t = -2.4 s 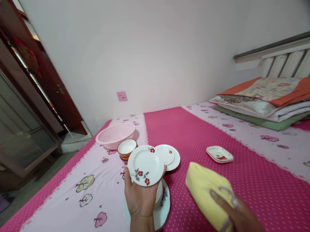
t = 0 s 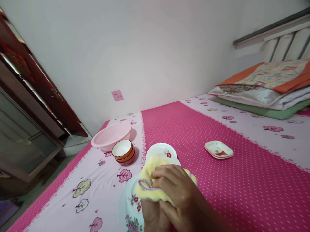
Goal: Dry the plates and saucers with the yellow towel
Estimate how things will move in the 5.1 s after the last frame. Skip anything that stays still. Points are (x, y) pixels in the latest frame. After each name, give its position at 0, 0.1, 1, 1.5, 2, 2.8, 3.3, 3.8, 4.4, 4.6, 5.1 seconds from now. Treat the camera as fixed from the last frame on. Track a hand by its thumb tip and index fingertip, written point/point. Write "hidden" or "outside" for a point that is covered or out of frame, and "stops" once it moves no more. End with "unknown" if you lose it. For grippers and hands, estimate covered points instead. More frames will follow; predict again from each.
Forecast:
yellow towel with purple trim: (156, 178) (157, 176) (168, 166) (160, 181) (154, 177) (155, 161) (146, 175) (142, 183) (154, 161) (163, 157) (160, 182)
small white saucer with red flowers: (162, 174) (165, 171) (153, 172) (149, 171) (167, 175) (150, 172) (148, 170) (153, 174) (159, 178) (157, 176) (146, 171)
left hand: (153, 175)/(147, 157) (153, 175)/(150, 159) (138, 171)/(144, 159) (135, 173)/(145, 164) (159, 176)/(161, 168) (136, 171)/(142, 159) (134, 173)/(141, 161) unknown
right hand: (169, 197)/(152, 192) (168, 191)/(152, 187) (181, 176)/(173, 180) (172, 192)/(163, 198) (160, 184)/(147, 184) (166, 179)/(154, 160) (164, 193)/(146, 182) (149, 203)/(136, 186) (162, 174)/(150, 161) (172, 170)/(157, 157) (174, 191)/(158, 188)

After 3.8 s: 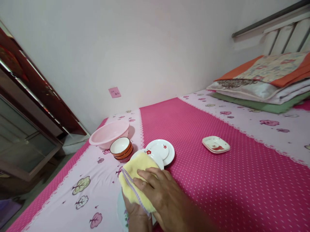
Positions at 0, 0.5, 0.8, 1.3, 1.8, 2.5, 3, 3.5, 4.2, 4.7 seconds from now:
yellow towel with purple trim: (139, 179) (151, 158) (159, 153) (156, 178) (143, 174) (161, 158) (157, 183) (145, 171) (163, 167) (150, 189)
small white saucer with red flowers: (150, 170) (156, 175) (154, 172) (144, 167) (160, 171) (154, 171) (146, 168) (146, 168) (146, 168) (151, 167)
right hand: (146, 198)/(133, 182) (158, 170)/(146, 158) (169, 166)/(154, 154) (170, 186)/(155, 184) (146, 190)/(135, 177) (170, 171)/(155, 161) (174, 195)/(157, 195) (155, 184)/(139, 171) (174, 179)/(161, 175) (169, 198)/(151, 199)

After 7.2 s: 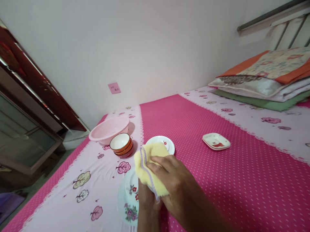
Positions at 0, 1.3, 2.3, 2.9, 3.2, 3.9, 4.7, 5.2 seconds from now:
yellow towel with purple trim: (151, 167) (164, 166) (166, 148) (170, 159) (164, 170) (156, 162) (171, 161) (161, 178)
small white saucer with red flowers: (155, 174) (144, 170) (162, 175) (151, 171) (142, 170) (158, 174) (152, 172) (144, 172)
left hand: (145, 164)/(152, 153) (130, 163)/(137, 153) (148, 161)/(156, 151) (134, 161)/(144, 151) (127, 163)/(138, 153) (145, 164)/(156, 158) (137, 159)/(147, 151) (131, 162)/(145, 152)
right hand: (158, 178)/(144, 165) (171, 177)/(162, 176) (176, 164)/(163, 147) (179, 168)/(168, 168) (171, 178)/(163, 181) (161, 172)/(151, 163) (183, 169)/(172, 173) (173, 187)/(160, 184)

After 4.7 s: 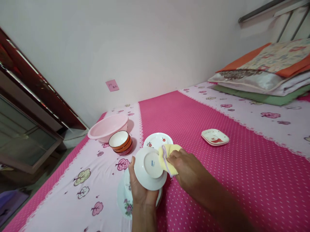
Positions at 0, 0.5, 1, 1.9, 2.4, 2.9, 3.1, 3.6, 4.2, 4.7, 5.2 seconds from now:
yellow towel with purple trim: (169, 158) (159, 174) (151, 167) (165, 163) (156, 176) (149, 166) (162, 153) (164, 167) (153, 179) (160, 154) (167, 163)
small white saucer with red flowers: (150, 168) (142, 168) (152, 171) (145, 169) (140, 169) (149, 170) (154, 171) (145, 168) (142, 168) (156, 172) (148, 169)
left hand: (136, 157)/(146, 148) (130, 159)/(143, 149) (143, 156)/(151, 148) (129, 158)/(140, 150) (127, 160)/(141, 150) unknown
right hand: (181, 166)/(170, 169) (171, 183)/(157, 180) (157, 176)/(146, 173) (175, 170)/(164, 173) (164, 183)/(156, 188) (157, 176)/(145, 175) (169, 166)/(158, 161) (174, 174)/(164, 176) (160, 189)/(150, 190) (168, 167)/(156, 160) (177, 170)/(168, 173)

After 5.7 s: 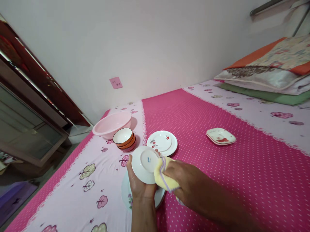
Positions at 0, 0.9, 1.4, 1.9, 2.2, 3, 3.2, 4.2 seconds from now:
yellow towel with purple trim: (165, 173) (155, 158) (157, 157) (164, 151) (170, 148) (162, 152) (185, 135) (201, 129)
small white saucer with red flowers: (146, 165) (153, 169) (149, 166) (155, 171) (162, 166) (162, 160) (163, 158) (153, 151)
left hand: (131, 155)/(146, 148) (139, 153)/(151, 143) (133, 157)/(145, 144) (154, 156)/(156, 148) (156, 155)/(158, 149) (154, 155)/(154, 148) (148, 156)/(147, 149) (147, 156)/(141, 148)
right hand: (179, 183)/(166, 183) (172, 169)/(154, 164) (172, 169)/(157, 162) (176, 164)/(160, 151) (179, 158)/(166, 147) (172, 161)/(164, 162) (191, 147)/(182, 139) (206, 132)/(203, 131)

